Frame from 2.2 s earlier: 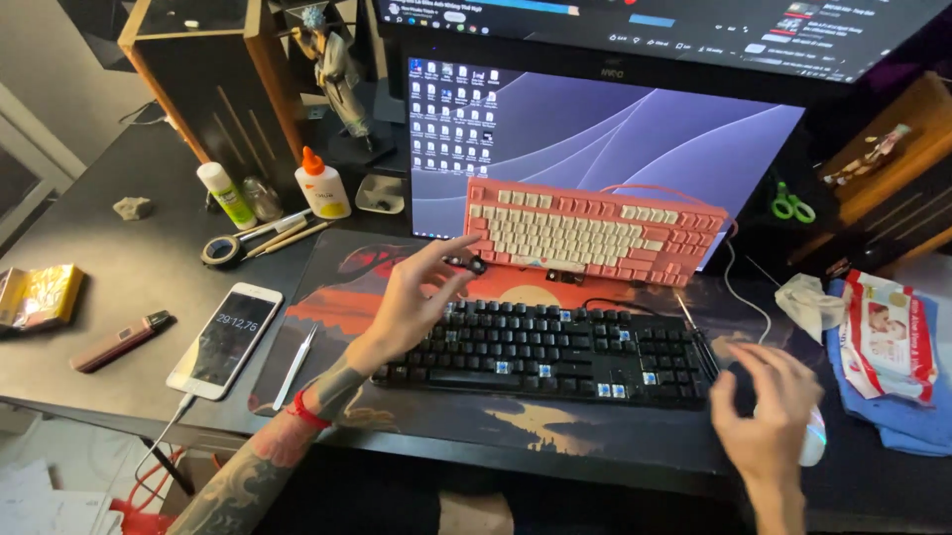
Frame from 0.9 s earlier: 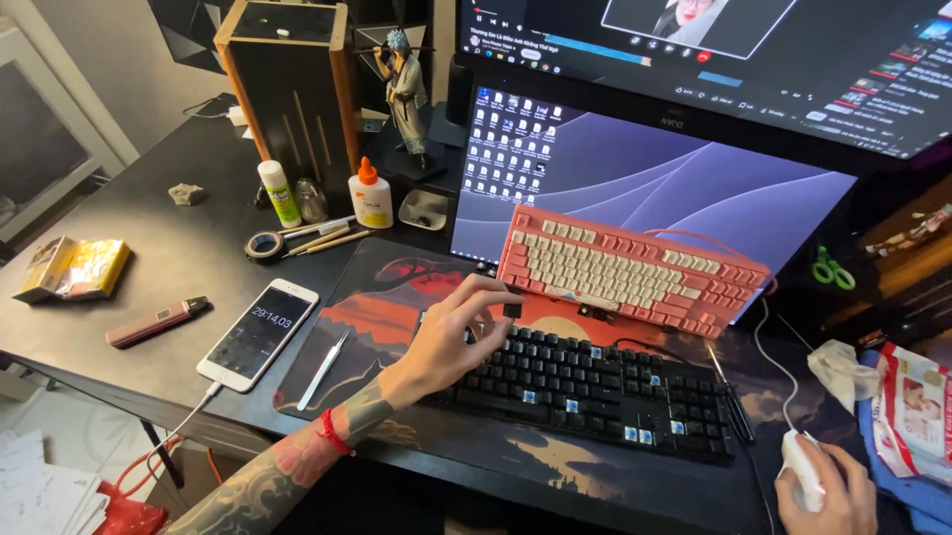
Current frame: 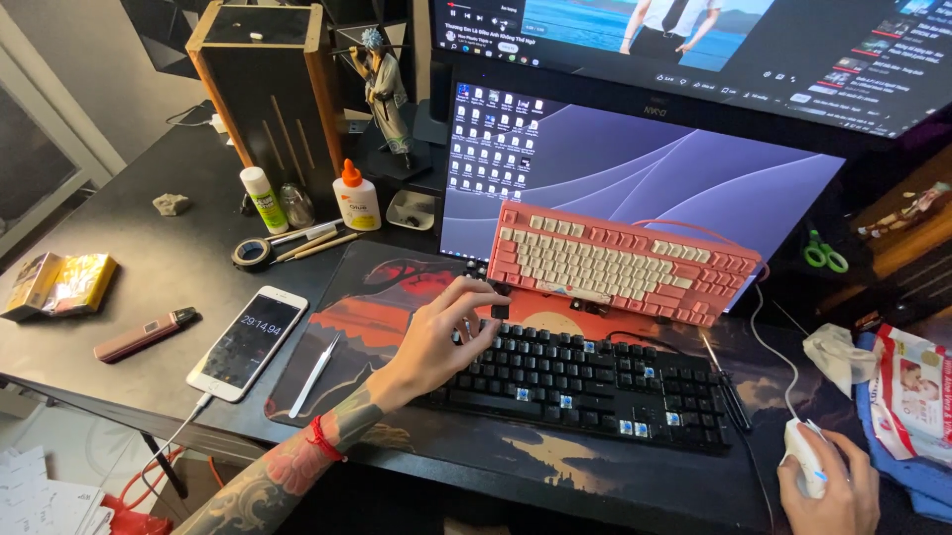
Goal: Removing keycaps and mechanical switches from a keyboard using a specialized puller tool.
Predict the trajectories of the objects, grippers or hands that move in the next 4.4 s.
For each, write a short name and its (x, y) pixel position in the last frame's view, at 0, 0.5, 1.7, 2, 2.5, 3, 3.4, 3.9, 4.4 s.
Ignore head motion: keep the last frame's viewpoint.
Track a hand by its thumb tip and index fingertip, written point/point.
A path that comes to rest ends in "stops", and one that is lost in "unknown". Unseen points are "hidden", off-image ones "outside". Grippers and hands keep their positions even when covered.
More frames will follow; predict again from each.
black keycap: (500, 312) (501, 312) (503, 312) (504, 311) (514, 335) (515, 340) (445, 313) (418, 313) hidden
left hand: (498, 323)/(506, 304) (498, 324)/(506, 304) (499, 325)/(507, 304) (497, 322)/(513, 301) (503, 338)/(499, 295) (498, 340)/(505, 293) (395, 271)/(405, 267) (408, 301)/(412, 302) (413, 300)/(418, 300)
right hand: (801, 463)/(802, 427) (800, 462)/(802, 427) (803, 464)/(804, 429) (804, 457)/(825, 423) (556, 368)/(553, 335) (514, 346)/(509, 324) (447, 319)/(445, 302) (424, 316)/(419, 307) (423, 317)/(429, 322)

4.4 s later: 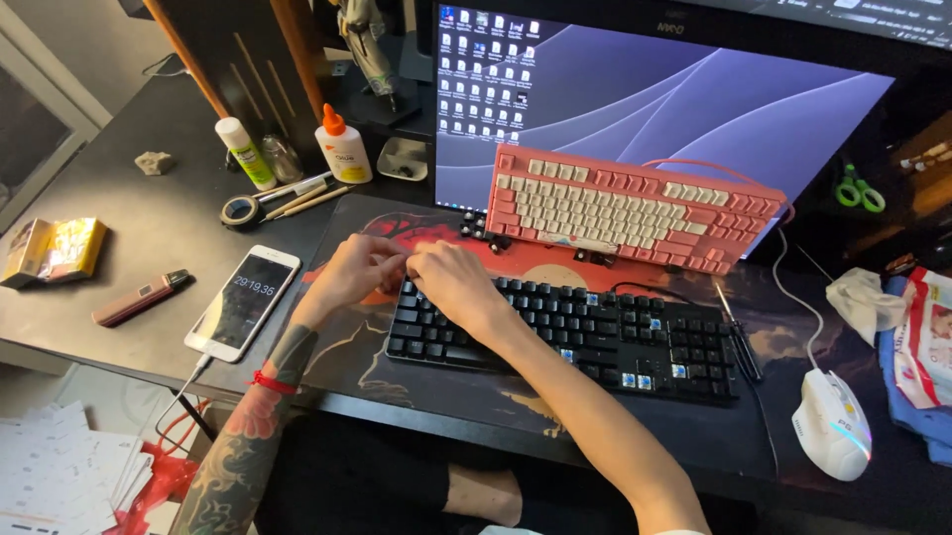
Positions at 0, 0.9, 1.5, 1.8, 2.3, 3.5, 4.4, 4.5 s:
black keycap: hidden hidden hidden hidden hidden hidden (474, 236) (494, 248)
left hand: (405, 261)/(412, 260) (427, 258)/(424, 257) (435, 244)/(438, 224) (432, 239)/(434, 224) (425, 239)/(419, 220) (479, 314)/(478, 315) (463, 240)/(467, 232) (482, 248)/(486, 238)
right hand: (416, 278)/(422, 283) (479, 257)/(468, 249) (437, 249)/(443, 234) (431, 247)/(417, 194) (433, 250)/(419, 220) (524, 356)/(521, 354) (517, 300)/(513, 295) (514, 281)/(509, 257)

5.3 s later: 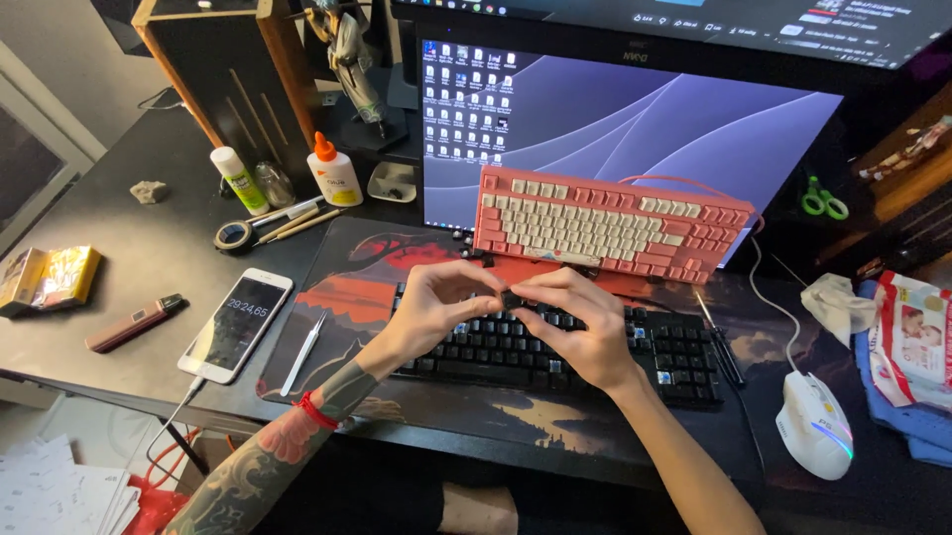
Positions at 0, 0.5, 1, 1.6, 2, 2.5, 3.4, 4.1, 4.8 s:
black keycap: (509, 300) (511, 300) (460, 292) hidden hidden hidden hidden hidden hidden
left hand: (505, 305)/(507, 288) (503, 299)/(519, 288) (445, 263)/(464, 251) (414, 253)/(408, 262) (411, 255)/(406, 262) (412, 256)/(406, 265) (413, 261)/(406, 264) (401, 265)/(397, 266) (336, 198)/(360, 199)
right hand: (515, 307)/(512, 286) (503, 308)/(504, 283) (462, 304)/(460, 287) (419, 311)/(419, 308) (413, 315)/(420, 317) (409, 313)/(421, 322) (388, 316)/(393, 310) (286, 380)/(297, 370) (330, 307)/(336, 314)

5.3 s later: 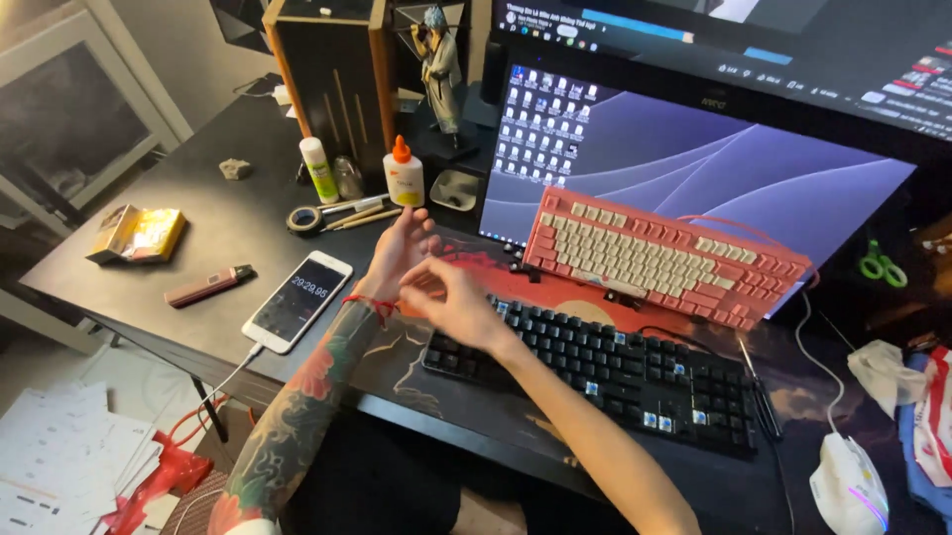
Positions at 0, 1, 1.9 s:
left hand: (409, 204)/(426, 213) (424, 209)/(436, 227) (389, 193)/(417, 251)
right hand: (400, 294)/(401, 280) (409, 277)/(411, 280) (418, 273)/(411, 269)

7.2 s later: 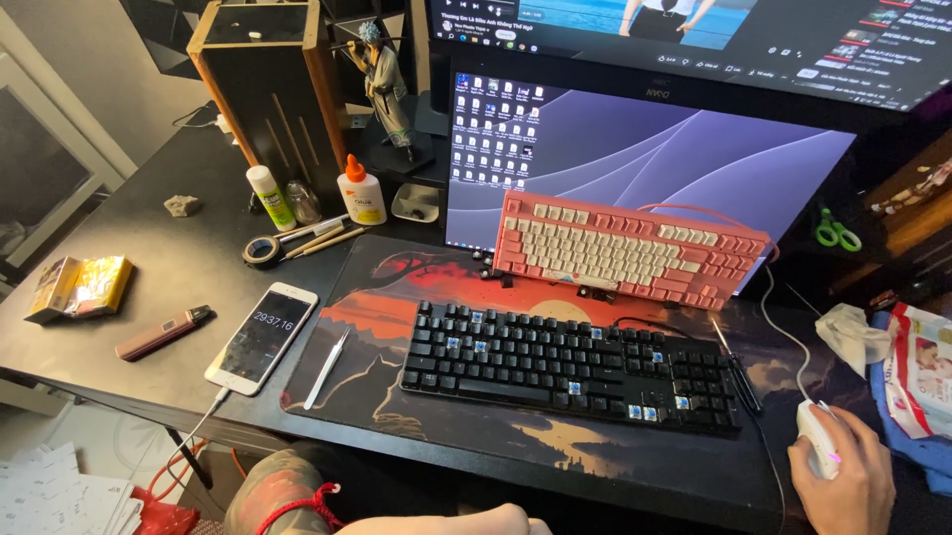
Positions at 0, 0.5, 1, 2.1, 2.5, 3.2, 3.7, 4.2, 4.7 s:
black keycap: hidden hidden hidden hidden (477, 271) (514, 317) (525, 319) stops
right hand: (813, 442)/(813, 408) (812, 446)/(815, 410) (811, 451)/(808, 414) (813, 431)/(826, 412) (759, 390)/(761, 372) (526, 322)/(516, 311) (529, 328)/(525, 319) (533, 331)/(528, 322) (531, 329)/(536, 316)

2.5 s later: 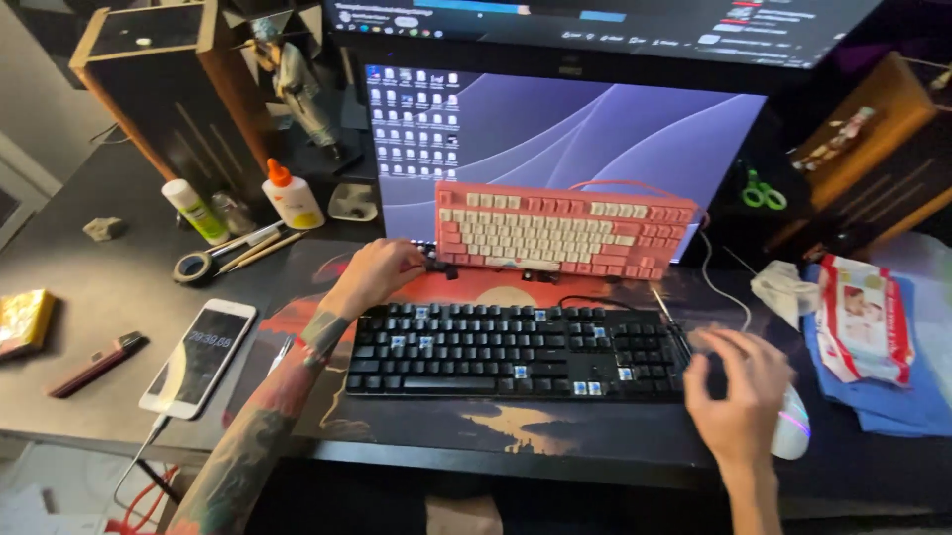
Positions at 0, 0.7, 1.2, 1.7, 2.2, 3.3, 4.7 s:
black keycap: (431, 263) (464, 306) (473, 308) (479, 313) (478, 308) (442, 297) hidden
left hand: (421, 270)/(421, 267) (457, 309)/(471, 296) (464, 308)/(483, 299) (471, 318)/(484, 302) (468, 309)/(483, 297) (435, 298)/(442, 282) (404, 300)/(405, 300)
right hand: (703, 351)/(703, 335) (476, 311)/(464, 301) (478, 316)/(473, 307) (483, 318)/(475, 310) (481, 316)/(484, 303) (444, 308)/(441, 294) (540, 314)/(537, 313)

